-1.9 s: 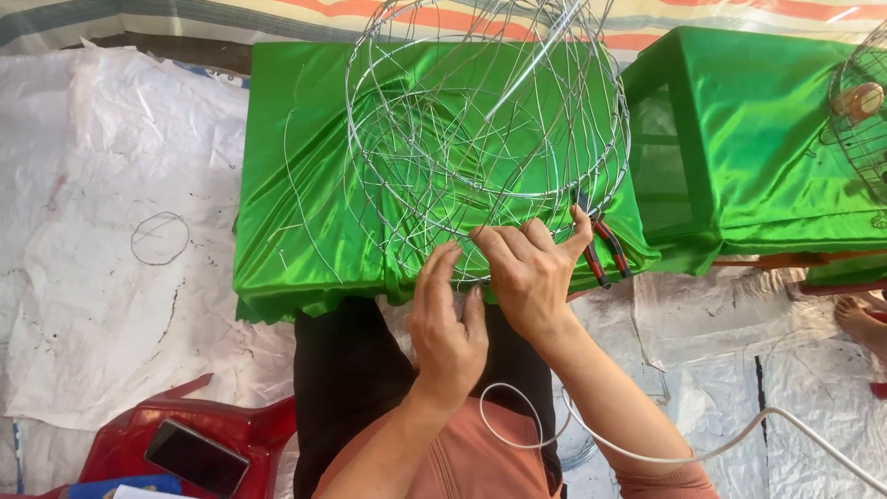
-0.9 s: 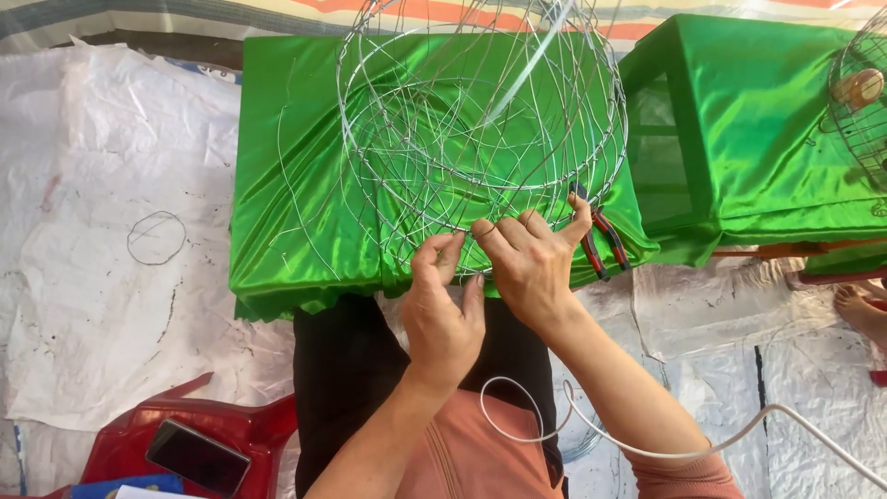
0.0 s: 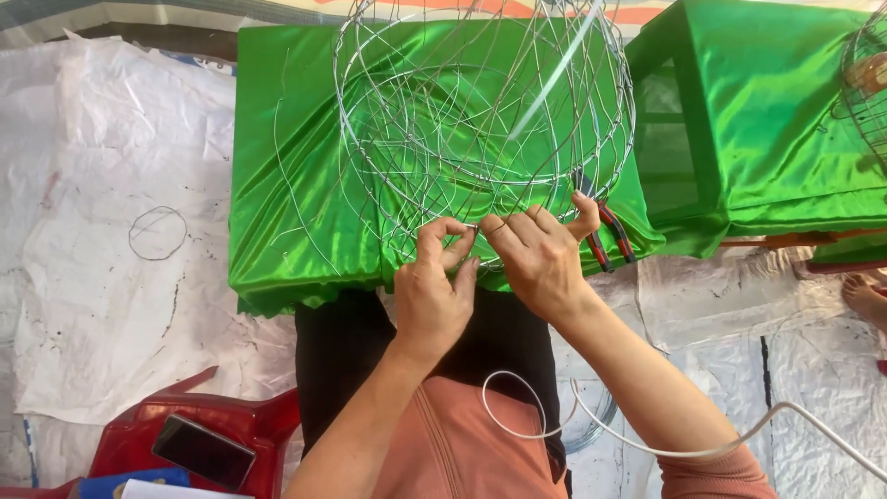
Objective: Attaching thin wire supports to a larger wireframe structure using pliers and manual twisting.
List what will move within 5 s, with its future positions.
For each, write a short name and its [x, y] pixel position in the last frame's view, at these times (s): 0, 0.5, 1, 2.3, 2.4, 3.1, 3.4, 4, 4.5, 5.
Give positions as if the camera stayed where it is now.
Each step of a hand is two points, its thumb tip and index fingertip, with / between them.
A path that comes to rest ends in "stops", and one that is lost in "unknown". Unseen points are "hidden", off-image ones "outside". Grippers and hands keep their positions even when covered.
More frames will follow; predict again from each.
round silver wireframe structure: [484, 114] [477, 113] [471, 113] [482, 105] [479, 100] [473, 100] [471, 96] [472, 99] [481, 97] [484, 103]
red-handled pliers: [599, 216] [599, 216] [599, 216] [679, 222] [735, 240] [591, 225] [554, 218] [539, 209] [659, 224] [605, 198]
left hand: [476, 262]/[462, 231] [475, 236]/[457, 234] [472, 240]/[456, 231] [472, 250]/[461, 216] [472, 252]/[459, 217] [473, 254]/[461, 221] [476, 254]/[463, 221] [475, 256]/[466, 226] [485, 256]/[469, 204] [497, 236]/[489, 194]
right hand: [506, 221]/[490, 227] [478, 228]/[481, 222] [488, 240]/[496, 228] [687, 215]/[680, 220] [763, 249]/[733, 250] [579, 260]/[588, 236] [595, 243]/[547, 219] [544, 223]/[563, 210] [660, 232]/[664, 221] [583, 223]/[606, 209]

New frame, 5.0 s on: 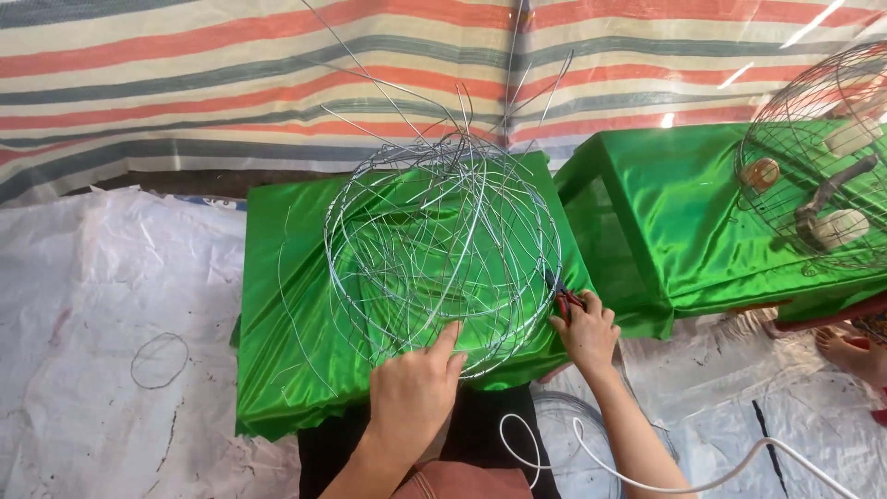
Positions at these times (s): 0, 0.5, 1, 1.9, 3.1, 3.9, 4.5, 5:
round silver wireframe structure: [443, 255] [445, 250] [433, 257] [413, 240] [421, 243] [420, 244] stops
left hand: [466, 358]/[456, 324] [475, 376]/[468, 319] [463, 240]/[453, 211] [448, 231]/[435, 203] [458, 276]/[470, 255] [452, 240]/[458, 235] [474, 292]/[465, 276] [457, 319]/[449, 296]
right hand: [550, 320]/[568, 306] [496, 234]/[491, 227] [480, 232]/[471, 237] [448, 209]/[438, 212] [460, 241]/[459, 235] [496, 240]/[506, 227] [483, 259]/[488, 262] [463, 266]/[490, 288]

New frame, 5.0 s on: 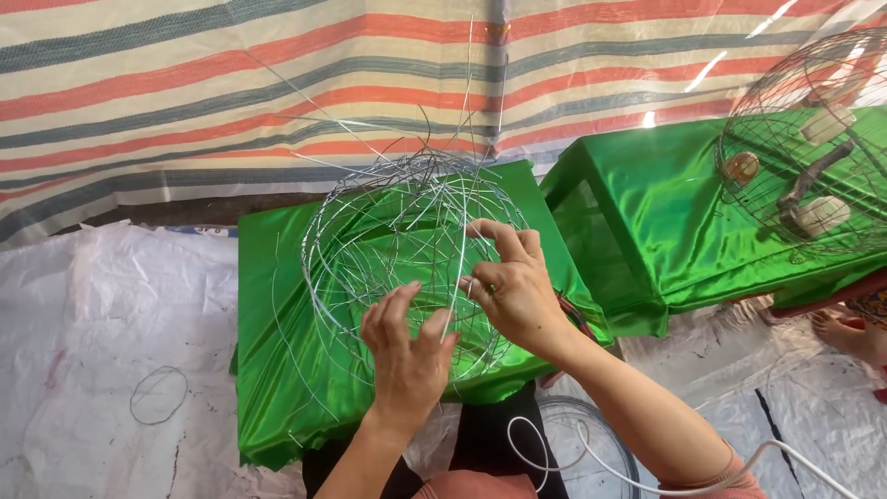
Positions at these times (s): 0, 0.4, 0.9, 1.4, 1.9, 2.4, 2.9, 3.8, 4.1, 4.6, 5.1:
round silver wireframe structure: [417, 266] [419, 267] [420, 268] [422, 267] [421, 267] [420, 267] [424, 270] [414, 286] stops
left hand: [455, 332]/[445, 311] [462, 333]/[457, 337] [432, 340]/[437, 331] [448, 343]/[450, 332] [437, 339]/[450, 323] [448, 342]/[446, 345] [445, 346]/[439, 355] [408, 386]/[411, 400] [414, 387]/[411, 404] [419, 381]/[406, 406] [416, 385]/[412, 400]
right hand: [457, 281]/[485, 301] [452, 275]/[477, 296] [449, 278]/[475, 297] [454, 272]/[460, 299] [455, 270]/[459, 297] [442, 280]/[461, 295] [476, 340]/[479, 311] [435, 345]/[448, 351] [426, 338]/[452, 346] [428, 386]/[442, 331] [452, 390]/[455, 371]

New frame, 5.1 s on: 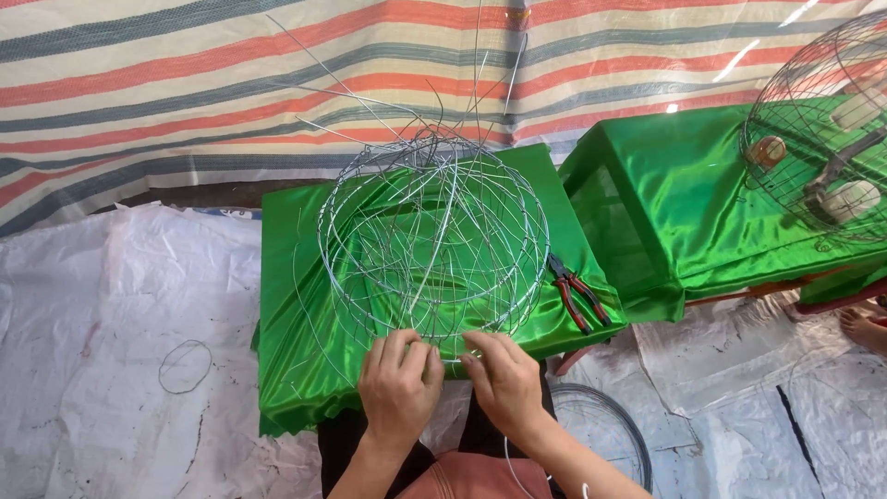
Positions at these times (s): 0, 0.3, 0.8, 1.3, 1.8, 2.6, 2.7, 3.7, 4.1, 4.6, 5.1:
left hand: [429, 346]/[425, 360] [428, 346]/[424, 355] [435, 356]/[426, 355] [424, 355]/[418, 355] [430, 361]/[423, 366] [439, 368]/[437, 355] [440, 360]/[434, 344] [430, 384]/[424, 361] [442, 380]/[418, 356] [451, 375]/[422, 345] [436, 369]/[428, 353]
right hand: [464, 353]/[467, 335] [452, 352]/[434, 325] [448, 353]/[454, 329] [431, 331]/[418, 325] [446, 327]/[428, 343] [441, 330]/[426, 345] [438, 331]/[423, 342] [457, 340]/[461, 335] [486, 326]/[467, 338] [466, 327]/[459, 340] [457, 337]/[457, 341]

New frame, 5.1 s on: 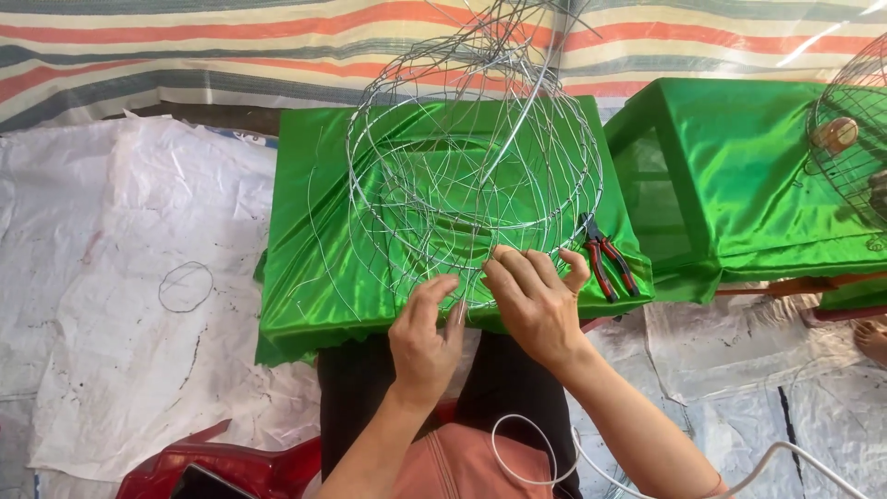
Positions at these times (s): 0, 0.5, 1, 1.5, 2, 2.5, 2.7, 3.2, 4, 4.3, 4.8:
left hand: [462, 300]/[457, 280] [510, 263]/[482, 209] [502, 251]/[490, 209] [500, 245]/[480, 226] [499, 242]/[474, 224] [503, 245]/[475, 224] [507, 242]/[483, 225] [512, 245]/[501, 217] [502, 236]/[507, 229] [494, 235]/[504, 235] [501, 238]/[500, 201]
right hand: [492, 265]/[491, 271] [502, 223]/[510, 215] [497, 217]/[514, 223] [512, 225]/[501, 220] [496, 224]/[497, 220] [520, 217]/[495, 217] [499, 218]/[491, 225] [478, 288]/[482, 257] [641, 335]/[599, 356] [717, 137]/[674, 208] [581, 171]/[587, 120]

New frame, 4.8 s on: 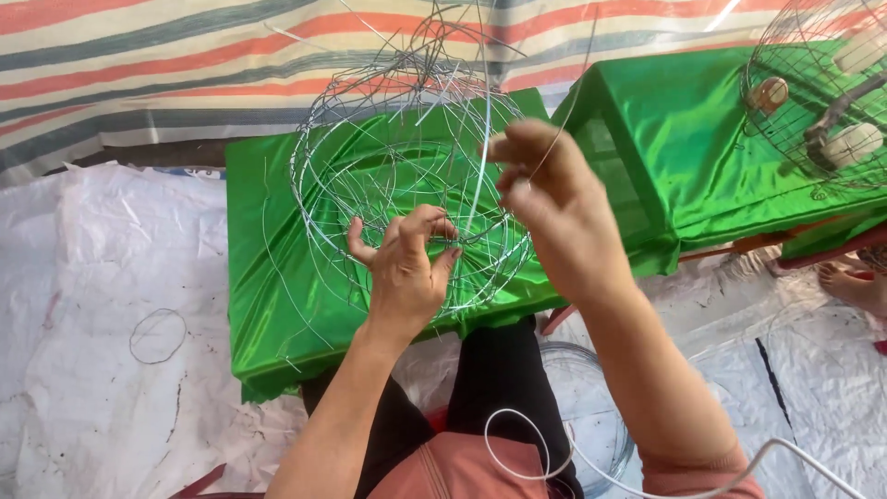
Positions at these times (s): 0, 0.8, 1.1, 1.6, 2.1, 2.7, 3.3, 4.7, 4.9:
red-handled pliers: [566, 250] [566, 250] [566, 250] [566, 250] [561, 236] [614, 240] [533, 286] [487, 291] [482, 287]
left hand: [456, 251]/[445, 217] [450, 252]/[403, 180] [458, 236]/[408, 182] [460, 235]/[421, 190] [455, 223]/[439, 224] [454, 217]/[440, 224] [452, 219]/[438, 223] [456, 215]/[439, 220] [459, 215]/[439, 219]
right hand: [506, 186]/[507, 133] [445, 206]/[450, 203] [446, 205]/[462, 198] [452, 191]/[470, 202] [558, 255]/[572, 253] [614, 250]/[617, 250] [543, 327]/[539, 311] [485, 350]/[459, 321] [481, 347]/[457, 318]

